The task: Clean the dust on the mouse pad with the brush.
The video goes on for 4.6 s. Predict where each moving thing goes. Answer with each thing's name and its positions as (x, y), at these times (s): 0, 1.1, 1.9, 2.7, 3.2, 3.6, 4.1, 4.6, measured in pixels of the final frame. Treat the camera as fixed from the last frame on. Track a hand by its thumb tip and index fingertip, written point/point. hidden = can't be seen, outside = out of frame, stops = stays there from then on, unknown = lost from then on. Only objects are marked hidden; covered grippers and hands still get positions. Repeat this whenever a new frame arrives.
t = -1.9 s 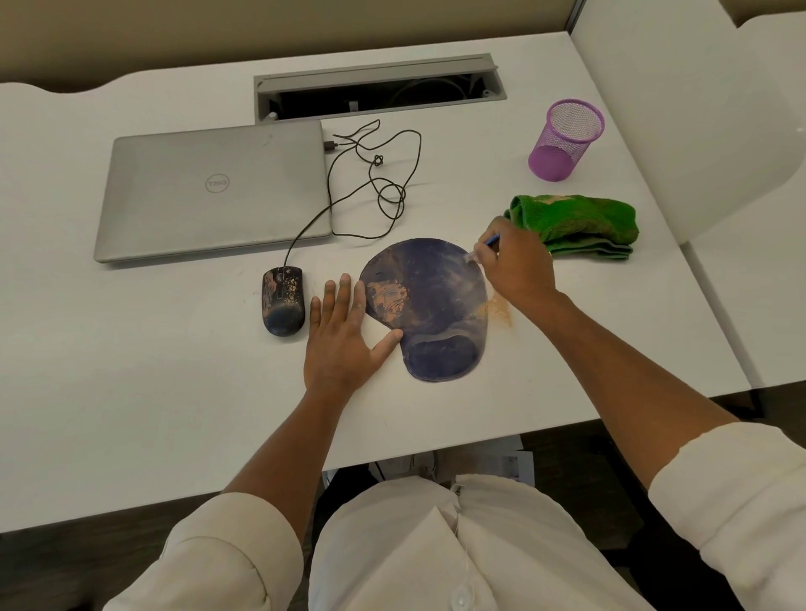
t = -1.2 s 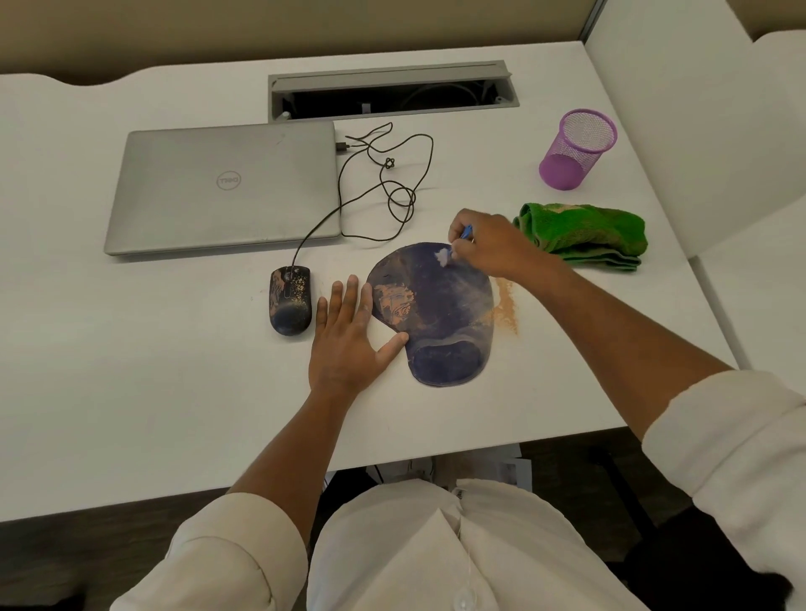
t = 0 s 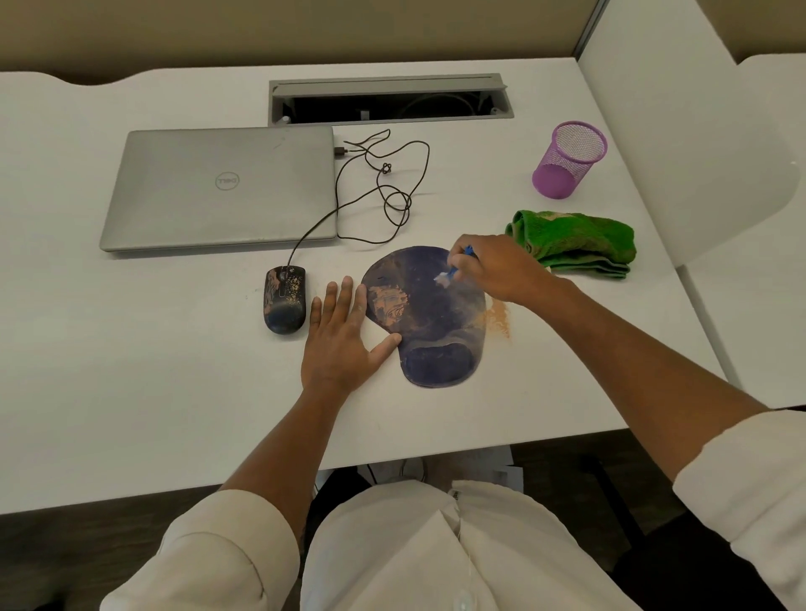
small blue brush: (456, 266) (499, 295) (501, 285) (478, 268) (480, 258) (464, 250) (474, 268) (471, 261)
right hand: (457, 260)/(455, 267) (503, 285)/(496, 296) (511, 279)/(503, 291) (485, 264)/(485, 279) (487, 256)/(488, 267) (468, 247)/(469, 260) (477, 256)/(477, 270) (470, 257)/(469, 273)

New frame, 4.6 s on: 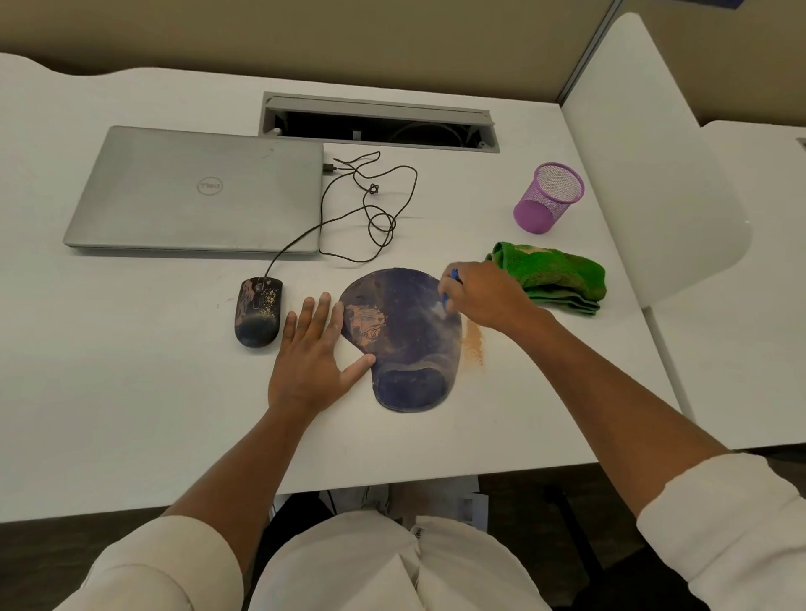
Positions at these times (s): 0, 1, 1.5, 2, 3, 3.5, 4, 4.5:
small blue brush: (450, 287) (460, 315) (472, 330) (471, 315) (467, 330) (478, 311) (459, 304) (469, 299)
right hand: (449, 283)/(448, 299) (464, 304)/(466, 324) (480, 314)/(478, 336) (478, 309)/(468, 328) (474, 319)/(467, 333) (481, 301)/(479, 310) (466, 292)/(465, 305) (474, 279)/(468, 289)

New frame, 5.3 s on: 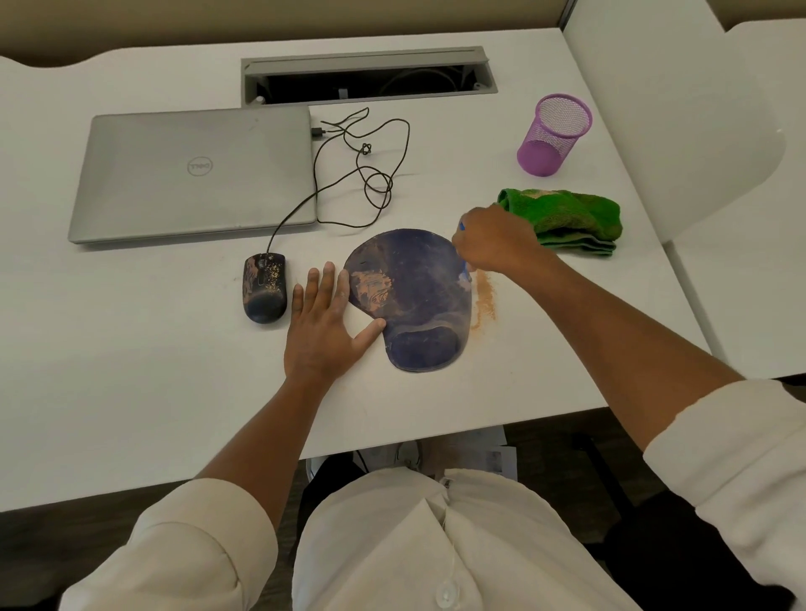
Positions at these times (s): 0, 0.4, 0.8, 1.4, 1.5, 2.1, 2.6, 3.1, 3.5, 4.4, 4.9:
small blue brush: (463, 252) (450, 260) (443, 266) (444, 263) (441, 281) (459, 273) (454, 300) (465, 267) (454, 266) (442, 231) (443, 256)
right hand: (464, 231)/(462, 242) (454, 248)/(453, 257) (451, 260)/(455, 269) (449, 260)/(451, 273) (442, 281)/(449, 290) (466, 269)/(459, 279) (461, 285)/(456, 293) (466, 253)/(467, 266) (454, 253)/(454, 265) (444, 228)/(441, 239) (444, 255)/(444, 265)

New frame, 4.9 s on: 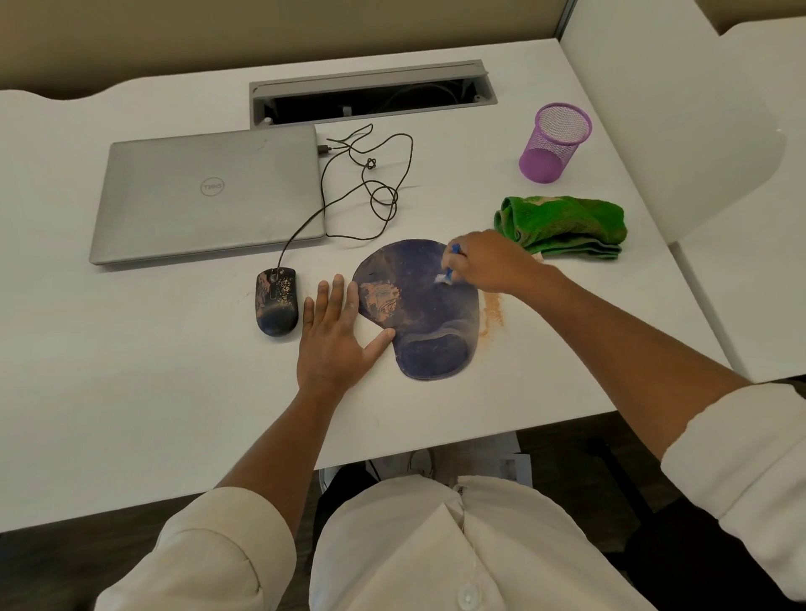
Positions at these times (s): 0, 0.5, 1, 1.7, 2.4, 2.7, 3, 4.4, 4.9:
small blue brush: (450, 265) (475, 290) (478, 290) (474, 296) (474, 302) (468, 307) (475, 314) (493, 277) (472, 272)
right hand: (450, 264)/(451, 274) (480, 290)/(478, 304) (483, 281)/(474, 296) (477, 293)/(470, 310) (478, 293)/(481, 308) (475, 297)/(473, 310) (477, 309)/(475, 322) (496, 274)/(496, 275) (474, 269)/(472, 273)

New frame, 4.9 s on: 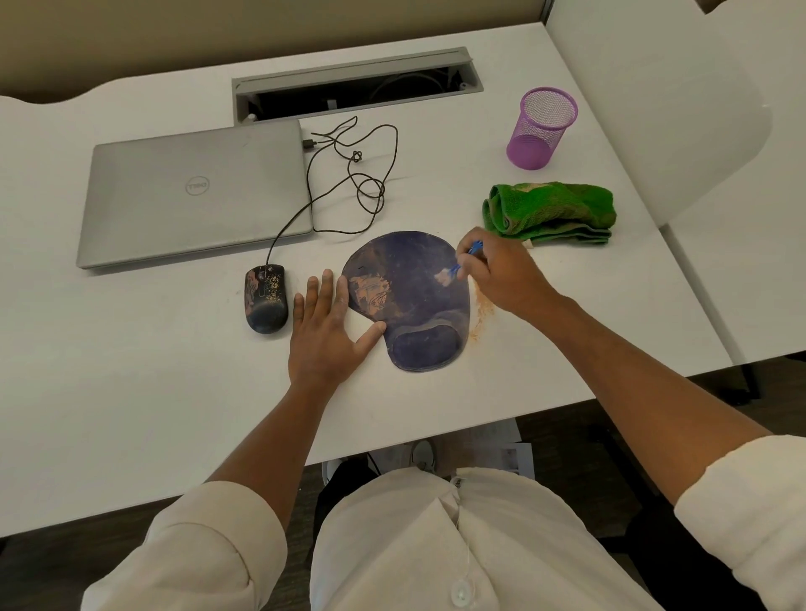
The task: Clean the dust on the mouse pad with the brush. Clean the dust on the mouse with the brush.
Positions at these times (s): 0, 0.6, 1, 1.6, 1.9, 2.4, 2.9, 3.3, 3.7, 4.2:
small blue brush: (460, 262) (450, 243) (464, 254) (442, 256) (450, 276) (451, 275) (440, 281) (373, 255) (284, 233) (260, 247)
left hand: (379, 321)/(337, 276) (380, 321)/(337, 276) (379, 321)/(337, 276) (379, 321)/(337, 275) (380, 321)/(337, 276) (379, 322)/(337, 276) (381, 323)/(336, 274) (317, 313)/(249, 270) (294, 313)/(214, 301) (284, 308)/(223, 297)
right hand: (462, 259)/(460, 263) (458, 232)/(458, 244) (466, 238)/(468, 251) (448, 252)/(443, 265) (455, 267)/(455, 281) (458, 273)/(452, 286) (446, 270)/(438, 284) (375, 244)/(374, 253) (286, 229)/(283, 235) (260, 243)/(256, 246)

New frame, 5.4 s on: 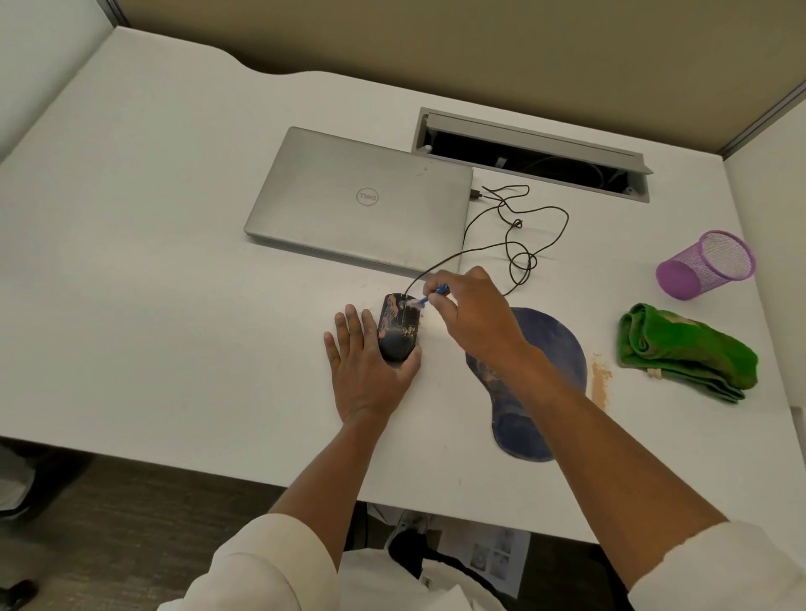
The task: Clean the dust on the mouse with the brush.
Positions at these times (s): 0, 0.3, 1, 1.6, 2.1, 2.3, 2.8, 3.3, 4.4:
small blue brush: (428, 297) (434, 312) (434, 313) (426, 298) (428, 290) (421, 289) (421, 303) (429, 291) (418, 332)
right hand: (431, 295)/(422, 293) (438, 308)/(429, 309) (442, 303)/(435, 305) (433, 291)/(427, 295) (433, 279)/(426, 285) (426, 280)/(419, 286) (427, 288)/(420, 296) (437, 287)/(427, 290) (430, 322)/(418, 322)

